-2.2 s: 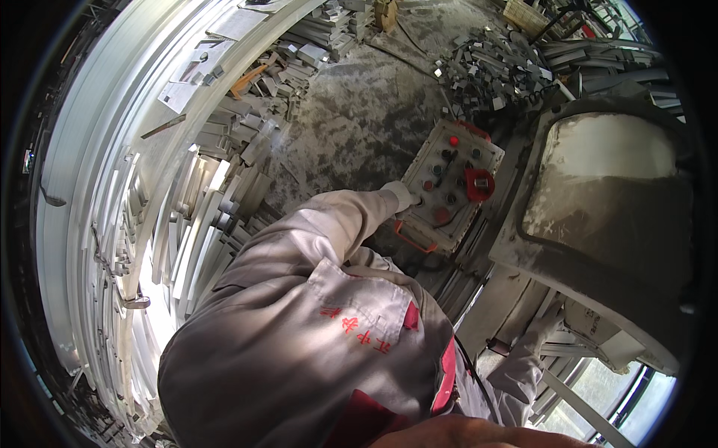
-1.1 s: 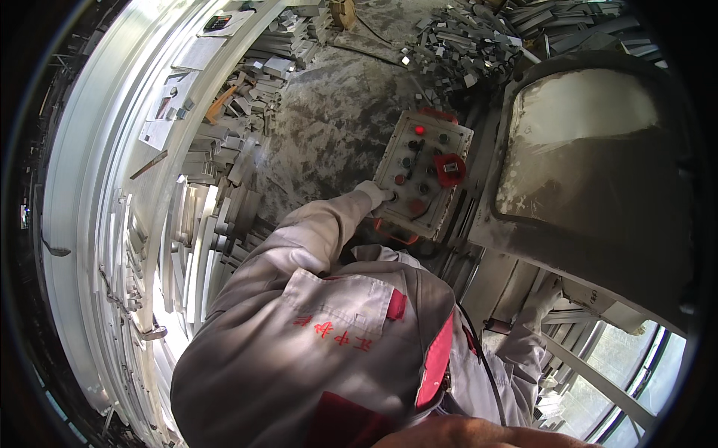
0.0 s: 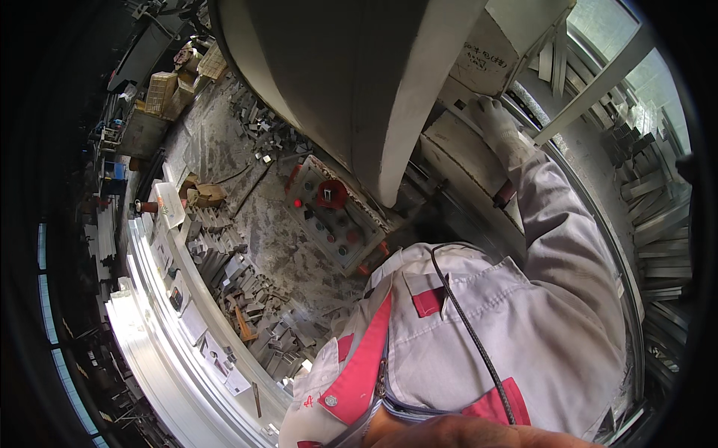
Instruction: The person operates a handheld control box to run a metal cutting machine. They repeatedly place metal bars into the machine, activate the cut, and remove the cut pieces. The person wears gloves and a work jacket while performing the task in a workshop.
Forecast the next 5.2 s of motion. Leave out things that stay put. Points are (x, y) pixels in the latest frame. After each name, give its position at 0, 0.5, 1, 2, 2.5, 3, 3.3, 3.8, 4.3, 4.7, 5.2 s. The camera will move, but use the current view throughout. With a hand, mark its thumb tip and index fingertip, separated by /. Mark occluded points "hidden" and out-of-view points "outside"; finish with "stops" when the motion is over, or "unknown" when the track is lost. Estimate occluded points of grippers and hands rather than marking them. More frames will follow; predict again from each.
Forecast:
metal bar with square holes: (458, 103) (438, 89) (426, 82) (443, 92) (443, 104) stops
long plain metal bar: hidden hidden hidden (475, 96) (454, 94) (455, 101) (426, 90) stops
short cut metal piece: hidden hidden hidden hidden hidden hidden hidden hidden (338, 75) (300, 195) (262, 291)
short cut metal piece: hidden hidden hidden hidden hidden hidden hidden hidden hidden (326, 200) (308, 254)
left hand: (345, 287)/(350, 292) (352, 280)/(351, 286) (358, 294)/(359, 300) (366, 293)/(368, 299) (371, 289)/(370, 293) (352, 281)/(353, 283) (330, 252)/(327, 255) (312, 212)/(312, 221) (315, 203)/(313, 205) (311, 196)/(311, 191) (273, 292)/(280, 288)
right hand: (484, 118)/(472, 102) (482, 118)/(472, 102) (480, 116)/(470, 101) (506, 139)/(496, 129) (507, 158)/(488, 136) (476, 119)/(466, 99) (396, 59)/(398, 36) (379, 46)/(390, 43) (351, 86)/(341, 65) (340, 197)/(309, 182) (317, 257)/(301, 246)

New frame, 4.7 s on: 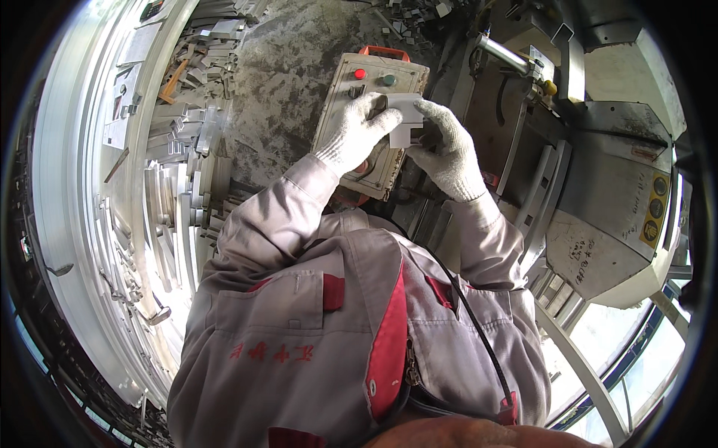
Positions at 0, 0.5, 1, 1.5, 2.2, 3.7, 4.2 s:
long plain metal bar: (552, 202) (552, 202) (552, 202) (544, 221) (532, 247) (544, 217) (551, 201)
short cut metal piece: (402, 108) (226, 92) (129, 125) (132, 110) (132, 110) hidden hidden
short cut metal piece: (402, 134) (311, 125) (287, 132) outside hidden hidden hidden
left hand: (399, 112)/(401, 104) (232, 100)/(242, 102) (137, 128)/(146, 128) (163, 140)/(168, 143) (230, 124)/(228, 123) (390, 138)/(392, 127) (391, 135)/(392, 126)
right hand: (412, 149)/(417, 104) (315, 139)/(316, 112) (278, 140)/(285, 124) outside (487, 254)/(510, 252) (512, 262)/(523, 254) (490, 262)/(512, 257)

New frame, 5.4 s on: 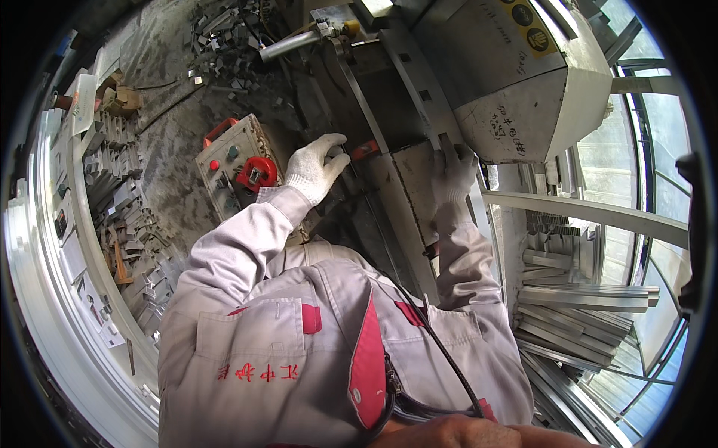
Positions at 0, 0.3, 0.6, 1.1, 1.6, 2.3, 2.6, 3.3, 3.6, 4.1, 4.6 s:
metal bar with square holes: (420, 85) (412, 71) (417, 83) (422, 94) (415, 88) (416, 81) (418, 84) (421, 88) stops
left hand: (344, 158)/(341, 139) (420, 107)/(394, 80) (436, 99)/(404, 78) (432, 96)/(401, 78) (423, 110)/(411, 94) (220, 175)/(216, 180) (222, 176)/(215, 177) (246, 232)/(243, 237) (248, 224)/(253, 231) (242, 217)/(247, 224) (240, 217)/(245, 225)
right hand: (438, 152)/(444, 136) (434, 138)/(439, 124) (436, 151)/(441, 132) (453, 161)/(448, 144) (453, 157)/(449, 143) (452, 153)/(448, 139) (450, 153)/(447, 139) stops

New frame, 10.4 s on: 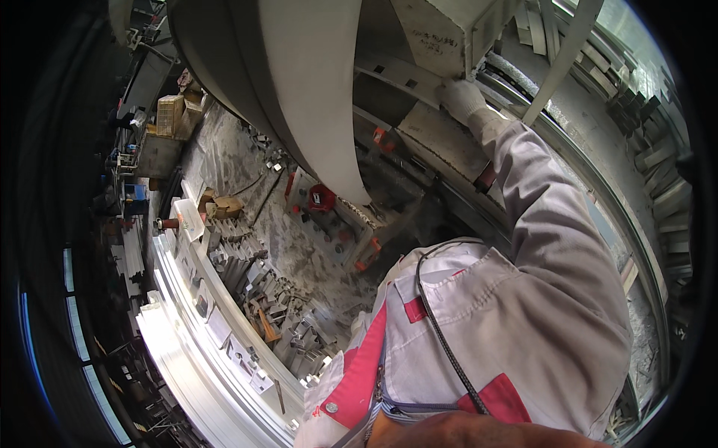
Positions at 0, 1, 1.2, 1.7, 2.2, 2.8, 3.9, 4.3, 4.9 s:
metal bar with square holes: (393, 75) (388, 73) (392, 78) (419, 99) stops
long plain metal bar: hidden hidden hidden (459, 96) (472, 89) (493, 96) hidden hidden (341, 138)
short cut metal piece: hidden hidden hidden hidden hidden hidden hidden (297, 106) (258, 219)
left hand: (362, 303)/(363, 306) (377, 307)/(381, 311) (380, 303)/(385, 307) (381, 299)/(382, 301) (386, 296)/(387, 298) (382, 306)/(383, 307) (311, 215)/(316, 223) (299, 188)/(299, 189) (260, 223)/(267, 220)
right hand: (446, 98)/(442, 94) (448, 97)/(446, 91) (455, 105)/(451, 99) (507, 150)/(501, 142) (533, 151)/(533, 124) (536, 147)/(537, 116) (354, 48)/(359, 36) (313, 118)/(304, 92) (323, 224)/(320, 217)

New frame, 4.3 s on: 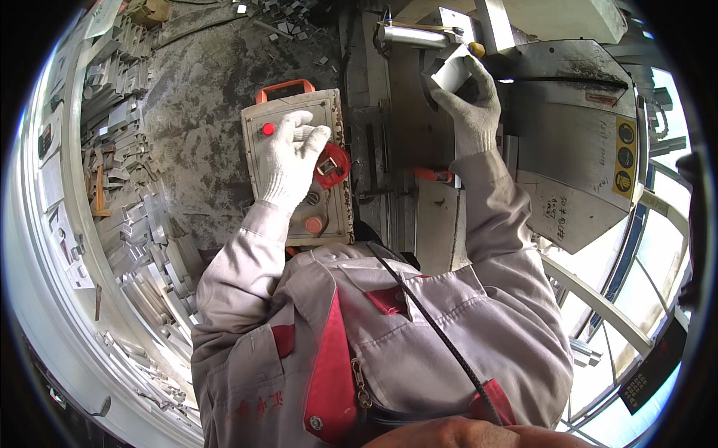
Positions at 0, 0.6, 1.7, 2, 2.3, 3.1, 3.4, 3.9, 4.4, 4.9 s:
long plain metal bar: hidden (474, 216) (474, 216) (474, 216) (474, 216) (509, 229) (502, 230) (515, 196) (512, 155) (513, 158)
short cut metal piece: (451, 72) (212, 109) (88, 270) (79, 253) (79, 253) hidden hidden hidden hidden hidden
short cut metal piece: hidden (315, 201) (230, 228) (234, 227) (256, 227) hidden hidden hidden hidden hidden
left hand: (322, 134)/(309, 123) (210, 116)/(218, 113) (93, 268)/(101, 258) (173, 242)/(180, 242) (237, 245)/(241, 248) (258, 178)/(252, 166) (358, 189)/(356, 174) (369, 184)/(365, 171) (343, 183)/(340, 172) (438, 187)/(433, 170)
right hand: (434, 94)/(461, 62) (323, 218)/(321, 201) (228, 236)/(219, 218) (234, 237)/(224, 217) (255, 236)/(244, 217) (476, 269)/(494, 261) (468, 286)/(489, 277) (484, 265)/(501, 254) (490, 235)/(499, 224) (493, 236)/(501, 226)

